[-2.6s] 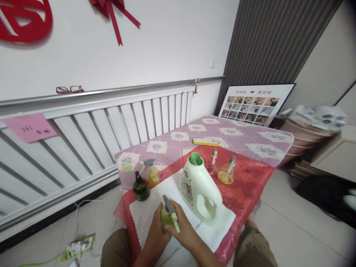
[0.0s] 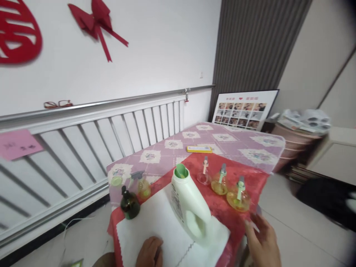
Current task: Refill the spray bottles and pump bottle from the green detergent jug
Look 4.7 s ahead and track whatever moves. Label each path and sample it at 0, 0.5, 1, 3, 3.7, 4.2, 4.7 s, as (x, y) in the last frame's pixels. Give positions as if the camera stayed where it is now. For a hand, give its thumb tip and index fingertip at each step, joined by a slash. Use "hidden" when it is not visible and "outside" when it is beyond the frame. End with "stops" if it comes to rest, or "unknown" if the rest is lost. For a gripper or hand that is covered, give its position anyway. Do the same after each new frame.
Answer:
ribbed yellow-green spray bottle: (144, 189) (144, 189) (144, 189) (147, 186) (161, 242) (159, 242) (157, 241)
grey and green trigger spray head: (137, 176) (137, 176) (137, 176) (145, 174) (154, 219) (154, 221) (154, 223)
right hand: (243, 218)/(253, 211) (195, 216)/(198, 213) (196, 214)/(199, 210) (142, 174)/(144, 173) (151, 227)/(152, 215) (152, 229)/(155, 223) (148, 232)/(151, 215)

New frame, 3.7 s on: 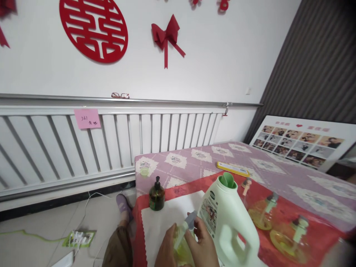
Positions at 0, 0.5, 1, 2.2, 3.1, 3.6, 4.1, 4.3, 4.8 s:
ribbed yellow-green spray bottle: (183, 251) (181, 250) (180, 247) (179, 244) (180, 240) stops
grey and green trigger spray head: (189, 221) (189, 223) (191, 224) (190, 218) (196, 199) (185, 171) (176, 189) (173, 195) (172, 196)
left hand: (185, 266)/(175, 224) (182, 262)/(175, 225) (183, 255)/(173, 224) (182, 255)/(172, 223) (180, 260)/(170, 222) stops
right hand: (186, 227)/(187, 217) (186, 230)/(188, 225) (184, 231)/(187, 215) (182, 225)/(181, 218) (186, 207)/(184, 206) (183, 178)/(183, 173) unknown

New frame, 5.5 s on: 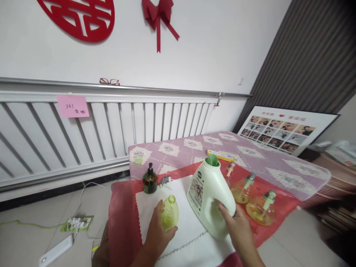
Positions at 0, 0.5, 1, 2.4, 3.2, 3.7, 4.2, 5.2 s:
pale green detergent jug: (210, 196) (224, 208) (230, 224) (232, 219) (231, 218) (228, 217) stops
left hand: (172, 226)/(161, 201) (169, 222)/(159, 200) stops
right hand: (219, 203)/(221, 201) (228, 197)/(228, 194) (229, 199)/(230, 200) (214, 195)/(223, 201) (210, 192)/(219, 196) (209, 193)/(219, 197) stops

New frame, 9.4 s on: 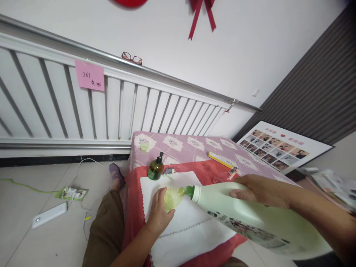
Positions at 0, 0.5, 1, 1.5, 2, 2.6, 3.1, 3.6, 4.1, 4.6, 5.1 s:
pale green detergent jug: (253, 217) (253, 217) (254, 217) (253, 217) (253, 217) (254, 218) (250, 218) (223, 191) (209, 184) (214, 179) (214, 179)
right hand: (228, 191)/(237, 198) (227, 190)/(236, 197) (228, 191)/(235, 195) (227, 191)/(236, 197) (228, 190)/(235, 197) (229, 190)/(234, 196) (233, 198)/(231, 199) (226, 180)/(226, 182) (215, 189)/(215, 187) (214, 199)/(215, 194) (172, 169)/(172, 166)

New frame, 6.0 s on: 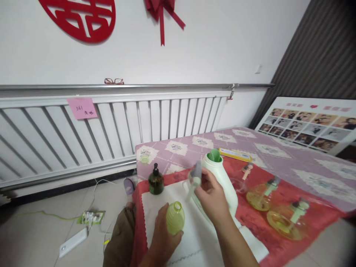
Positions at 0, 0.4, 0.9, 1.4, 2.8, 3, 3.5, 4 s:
grey and green trigger spray head: (195, 175) (227, 183) (184, 190) (182, 202) (180, 204) (179, 204) (179, 202) (178, 199)
right hand: (192, 179)/(193, 168) (212, 186)/(214, 176) (184, 197)/(184, 193) (179, 207)/(177, 197) (176, 210)/(176, 208) (177, 209)/(175, 206) (172, 208)/(178, 204) (176, 209)/(175, 194)

